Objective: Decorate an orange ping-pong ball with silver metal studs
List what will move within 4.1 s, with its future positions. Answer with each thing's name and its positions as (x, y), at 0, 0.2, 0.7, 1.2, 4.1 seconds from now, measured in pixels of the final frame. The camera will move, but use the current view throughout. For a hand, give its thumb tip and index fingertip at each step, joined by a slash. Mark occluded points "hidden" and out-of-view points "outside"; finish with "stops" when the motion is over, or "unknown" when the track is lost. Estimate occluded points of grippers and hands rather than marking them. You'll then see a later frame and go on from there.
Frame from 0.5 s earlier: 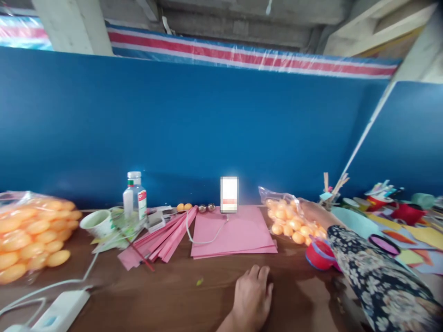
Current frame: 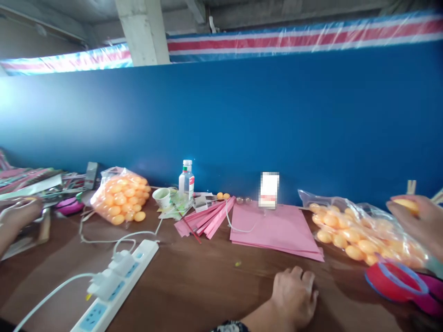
orange ping-pong ball: (406, 206) (341, 256) (300, 260) (284, 254) (296, 271)
small white box of studs: hidden hidden outside outside (345, 266)
left hand: (319, 296)/(314, 280) (302, 274)/(308, 264) (291, 268)/(290, 253) (288, 263)/(280, 247) (298, 279)/(298, 261)
right hand: (387, 199)/(387, 204) (337, 246)/(335, 247) (308, 257)/(294, 247) (313, 262)/(301, 248) (349, 271)/(348, 271)

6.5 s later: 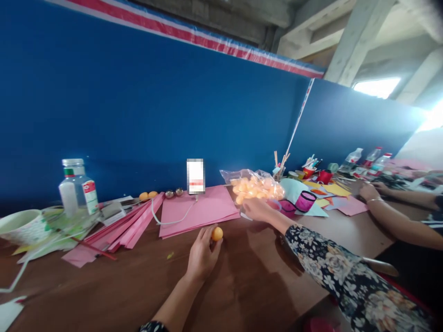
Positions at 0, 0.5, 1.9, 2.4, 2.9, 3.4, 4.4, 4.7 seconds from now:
orange ping-pong ball: (217, 234) (204, 227) (209, 227) stops
left hand: (217, 239)/(217, 225) (207, 230)/(201, 218) (210, 231)/(204, 218) stops
right hand: (248, 209)/(248, 211) (220, 221)/(220, 221) (218, 228)/(218, 230) stops

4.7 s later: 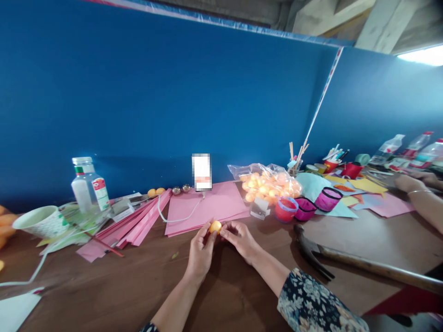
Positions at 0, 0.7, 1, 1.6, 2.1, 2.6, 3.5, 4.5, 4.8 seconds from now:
left hand: (216, 231)/(213, 219) (216, 231)/(214, 219) (217, 231)/(214, 219) (216, 230)/(214, 220) (215, 229)/(213, 220) (218, 232)/(216, 222) (217, 230)/(215, 222) (221, 233)/(220, 225) (217, 231)/(217, 220)
right hand: (223, 231)/(223, 233) (225, 227)/(224, 225) (223, 230)/(223, 226) (218, 239)/(217, 223) (217, 244)/(221, 228) (217, 242)/(220, 224) (246, 215)/(243, 210) (261, 209)/(258, 210) (260, 207)/(257, 208)

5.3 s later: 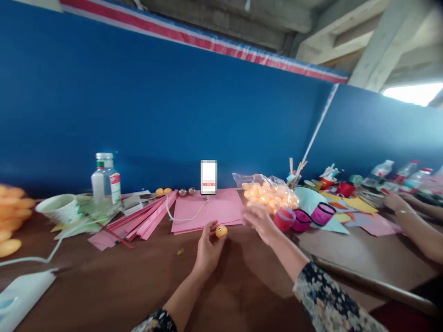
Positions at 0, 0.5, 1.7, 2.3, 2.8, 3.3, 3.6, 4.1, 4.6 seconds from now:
right hand: (245, 214)/(241, 213) (229, 228)/(226, 226) (232, 225)/(229, 226) (231, 228)/(228, 227) (230, 228)/(229, 228) (229, 230)/(228, 232) stops

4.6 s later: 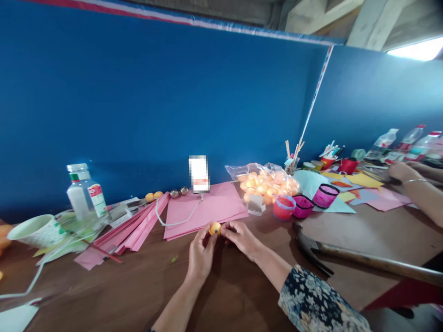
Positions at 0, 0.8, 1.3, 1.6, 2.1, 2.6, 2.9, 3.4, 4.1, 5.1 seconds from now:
orange ping-pong ball: (215, 229) (215, 231) (218, 230) (217, 231) (217, 231) (217, 231) (221, 234) stops
left hand: (216, 234)/(212, 222) (219, 235)/(215, 223) (217, 234)/(214, 221) (215, 232)/(214, 222) (210, 230)/(215, 222) (217, 233)/(214, 221) (223, 236)/(220, 225) (224, 238)/(222, 227) (224, 238)/(223, 228) (222, 237)/(219, 225)
right hand: (222, 230)/(221, 233) (222, 231)/(222, 232) (225, 228)/(223, 226) (224, 229)/(223, 227) (224, 227)/(222, 225) (223, 231)/(221, 228) (245, 210)/(242, 210) (258, 210)/(254, 208) (254, 207)/(253, 207) (231, 214)/(231, 216)

